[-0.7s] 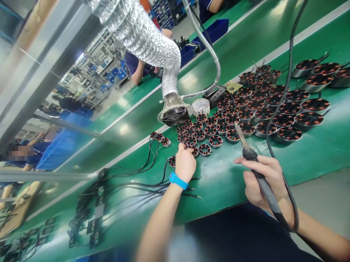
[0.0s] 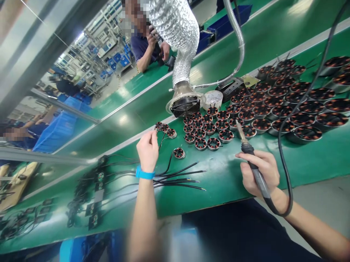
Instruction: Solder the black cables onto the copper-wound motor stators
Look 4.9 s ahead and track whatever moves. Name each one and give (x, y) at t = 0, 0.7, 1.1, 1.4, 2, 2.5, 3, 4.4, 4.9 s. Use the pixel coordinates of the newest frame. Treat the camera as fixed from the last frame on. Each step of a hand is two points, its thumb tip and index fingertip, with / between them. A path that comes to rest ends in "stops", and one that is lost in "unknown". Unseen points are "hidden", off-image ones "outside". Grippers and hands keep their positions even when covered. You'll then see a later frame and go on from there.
grey soldering iron: (253, 164) (224, 164) (196, 154) (192, 155) (195, 154) stops
copper-wound motor stator: (179, 153) (179, 153) (175, 154) (185, 157) (187, 153) stops
black cable: (164, 173) (164, 173) (146, 173) (144, 173) (139, 172) stops
left hand: (158, 133)/(161, 133) (185, 154)/(180, 146) (186, 155)/(182, 149) (182, 154)/(183, 150) (178, 153)/(181, 155) (182, 153)/(178, 156) (180, 151)/(182, 154) (182, 154)/(180, 158) (178, 154)/(176, 155)
right hand: (239, 161)/(239, 155) (215, 162)/(210, 154) (187, 162)/(183, 148) (185, 163)/(180, 154) (189, 159)/(183, 154) stops

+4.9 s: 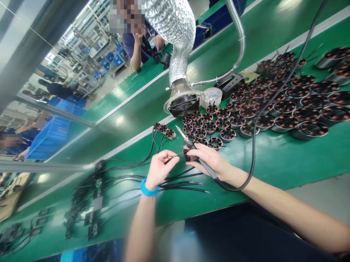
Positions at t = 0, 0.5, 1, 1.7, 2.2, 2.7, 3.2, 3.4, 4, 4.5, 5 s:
grey soldering iron: (197, 154) (200, 154) (212, 153) (223, 154) (205, 151) (201, 156) (207, 158) (214, 158) (208, 157) (238, 155) (220, 161)
copper-wound motor stator: (188, 154) (176, 142) stops
copper-wound motor stator: (200, 141) (200, 141) (200, 141) (200, 141) (200, 141) (200, 141) (200, 141) (200, 141) (200, 141) (198, 153) (198, 161)
copper-wound motor stator: (215, 143) (215, 143) (215, 143) (215, 144) (200, 145) (197, 150) (198, 151) (200, 151) (196, 152) (215, 143) (215, 143)
black cable: (139, 177) (143, 165) (160, 168) stops
black cable: (182, 173) (182, 173) (182, 173) (182, 173) (182, 173) (182, 173) (182, 173) (182, 173) (186, 177) (192, 176) (192, 176)
bunch of black cables: (175, 186) (175, 186) (175, 186) (175, 186) (185, 185) (178, 208) (176, 207) (187, 214) stops
thin silver solder wire: (156, 146) hidden hidden (142, 125) (140, 142) (128, 146) (129, 144) (130, 147) (151, 142) (152, 138) (152, 147)
left hand: (179, 158)/(177, 158) (172, 139)/(170, 143) (157, 141)/(158, 142) (151, 152)/(152, 154) (181, 176)/(183, 175) (177, 193)/(174, 196) (174, 187)/(174, 190) (189, 198)/(182, 204) (194, 172)/(190, 174) (201, 155)/(198, 150) (189, 158)/(188, 165)
right hand: (189, 163)/(186, 155) (192, 158)/(189, 153) (201, 157)/(198, 152) (211, 154)/(208, 149) (200, 154)/(193, 149) (195, 160)/(189, 152) (199, 159)/(195, 158) (201, 160)/(198, 157) (200, 159)/(198, 156) (220, 155)/(224, 152) (208, 166)/(207, 156)

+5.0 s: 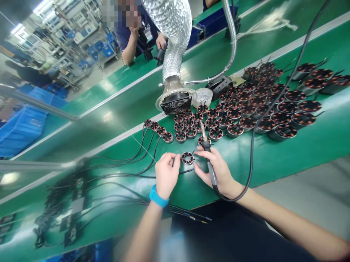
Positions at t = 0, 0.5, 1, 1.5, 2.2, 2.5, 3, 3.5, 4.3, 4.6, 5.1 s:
grey soldering iron: (208, 158) (203, 154) (200, 155) (200, 155) (199, 157) (197, 156) (197, 156) (194, 157) (192, 167) (189, 167) (192, 163)
copper-wound motor stator: (188, 158) (186, 158) (185, 160) (188, 161) (185, 160) (185, 161) (183, 159) stops
black cable: (183, 172) (183, 172) (183, 172) (183, 172) (183, 172) (181, 175) (169, 172) (169, 172) (165, 173) (169, 177) (168, 173)
thin silver solder wire: (141, 144) (136, 135) (146, 128) (149, 133) (148, 133) (153, 152) (142, 148) (146, 138) (137, 141) (139, 145) (138, 144)
left hand: (179, 155)/(178, 162) (184, 156)/(184, 162) (184, 151)/(185, 157) (192, 156)/(187, 162) (182, 156)/(182, 159) (185, 174)/(186, 174) (174, 171)/(176, 167) (176, 170)/(179, 168) (174, 167)/(176, 167) (181, 175)/(182, 178) (181, 168)/(180, 172)
right hand: (196, 163)/(196, 154) (193, 159)/(191, 152) (191, 161)/(188, 154) (192, 161)/(189, 154) (190, 164)/(188, 154) (187, 166)/(186, 154) (185, 165)/(184, 155) (181, 165)/(180, 159) (180, 170)/(179, 167) (179, 170)/(176, 167) (183, 167)/(179, 163)

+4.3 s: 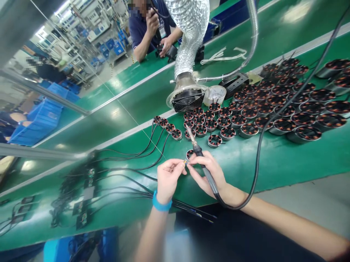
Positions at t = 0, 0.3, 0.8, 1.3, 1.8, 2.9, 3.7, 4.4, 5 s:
grey soldering iron: (203, 164) (200, 164) (202, 160) (233, 168) (231, 171) (232, 165) (230, 165) (206, 156) (203, 155)
left hand: (184, 163)/(185, 164) (190, 172)/(191, 175) (190, 164)/(189, 169) (185, 160)/(186, 164) (184, 159)/(186, 163) stops
right hand: (190, 166)/(190, 163) (189, 167)/(187, 163) (193, 164)/(189, 159) (217, 160)/(208, 155) (214, 164)/(205, 164) (217, 158)/(207, 160) (218, 157)/(209, 153) (197, 159)/(195, 142) (194, 159)/(189, 144)

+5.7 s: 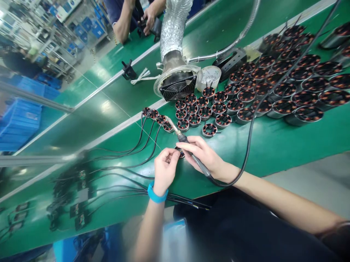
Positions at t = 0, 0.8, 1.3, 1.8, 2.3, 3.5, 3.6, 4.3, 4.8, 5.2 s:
grey soldering iron: (190, 151) (229, 161) (232, 157) (225, 155) (188, 149) (203, 147) (219, 154) (223, 157) (221, 155) (192, 147)
thin silver solder wire: (141, 129) (143, 129) (143, 130) (144, 130) (143, 129) (144, 123) stops
right hand: (187, 153)/(177, 144) (209, 154)/(203, 155) (213, 150)/(206, 152) (206, 149)/(200, 148) (185, 151)/(174, 145) (192, 146)/(188, 140) (201, 147)/(196, 146) (207, 151)/(200, 155) (207, 148)/(200, 149) (184, 157)/(182, 141)

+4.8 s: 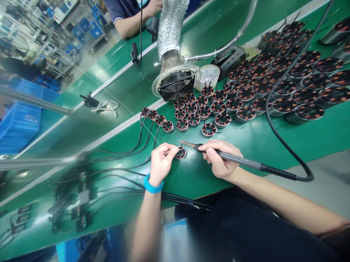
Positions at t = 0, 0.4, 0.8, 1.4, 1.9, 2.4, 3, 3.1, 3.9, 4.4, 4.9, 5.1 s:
grey soldering iron: (221, 155) (192, 148) (187, 149) (187, 151) (190, 147) (189, 147) (188, 147) (188, 148) (189, 148) (187, 143) (196, 149) (203, 150)
copper-wound motor stator: (180, 154) (180, 153) (181, 154) (181, 151) (182, 151) (184, 151) (182, 150) (182, 151) (183, 150) (172, 137) (169, 137) (169, 137)
black cable: (167, 153) (167, 153) (167, 153) (164, 157) (165, 167) (166, 170) (171, 155) (171, 155) (167, 156) (160, 164) (157, 170) (157, 170)
thin silver solder wire: (143, 124) (142, 124) (142, 124) (131, 120) (127, 121) (135, 122) (140, 122) (140, 121) (140, 122) (129, 115) (136, 121) (141, 116)
left hand: (178, 148)/(179, 153) (178, 147)/(179, 152) (178, 147)/(179, 152) (173, 153)/(172, 158) (181, 155)/(174, 156) (184, 154)/(179, 155) (179, 155)/(176, 154) (179, 154)/(178, 154) (176, 155)/(174, 157) (171, 135)/(170, 138) (178, 157)/(188, 149) (189, 162)/(199, 161)
right hand: (206, 148)/(199, 149) (184, 158)/(181, 141) (181, 159)/(176, 142) (189, 154)/(176, 147) (187, 154)/(178, 144) (187, 154)/(178, 145) (187, 153)/(177, 145) (188, 153)/(177, 146) (187, 153)/(178, 145) (182, 149)/(177, 137) (189, 152)/(185, 147) (193, 149)/(189, 148)

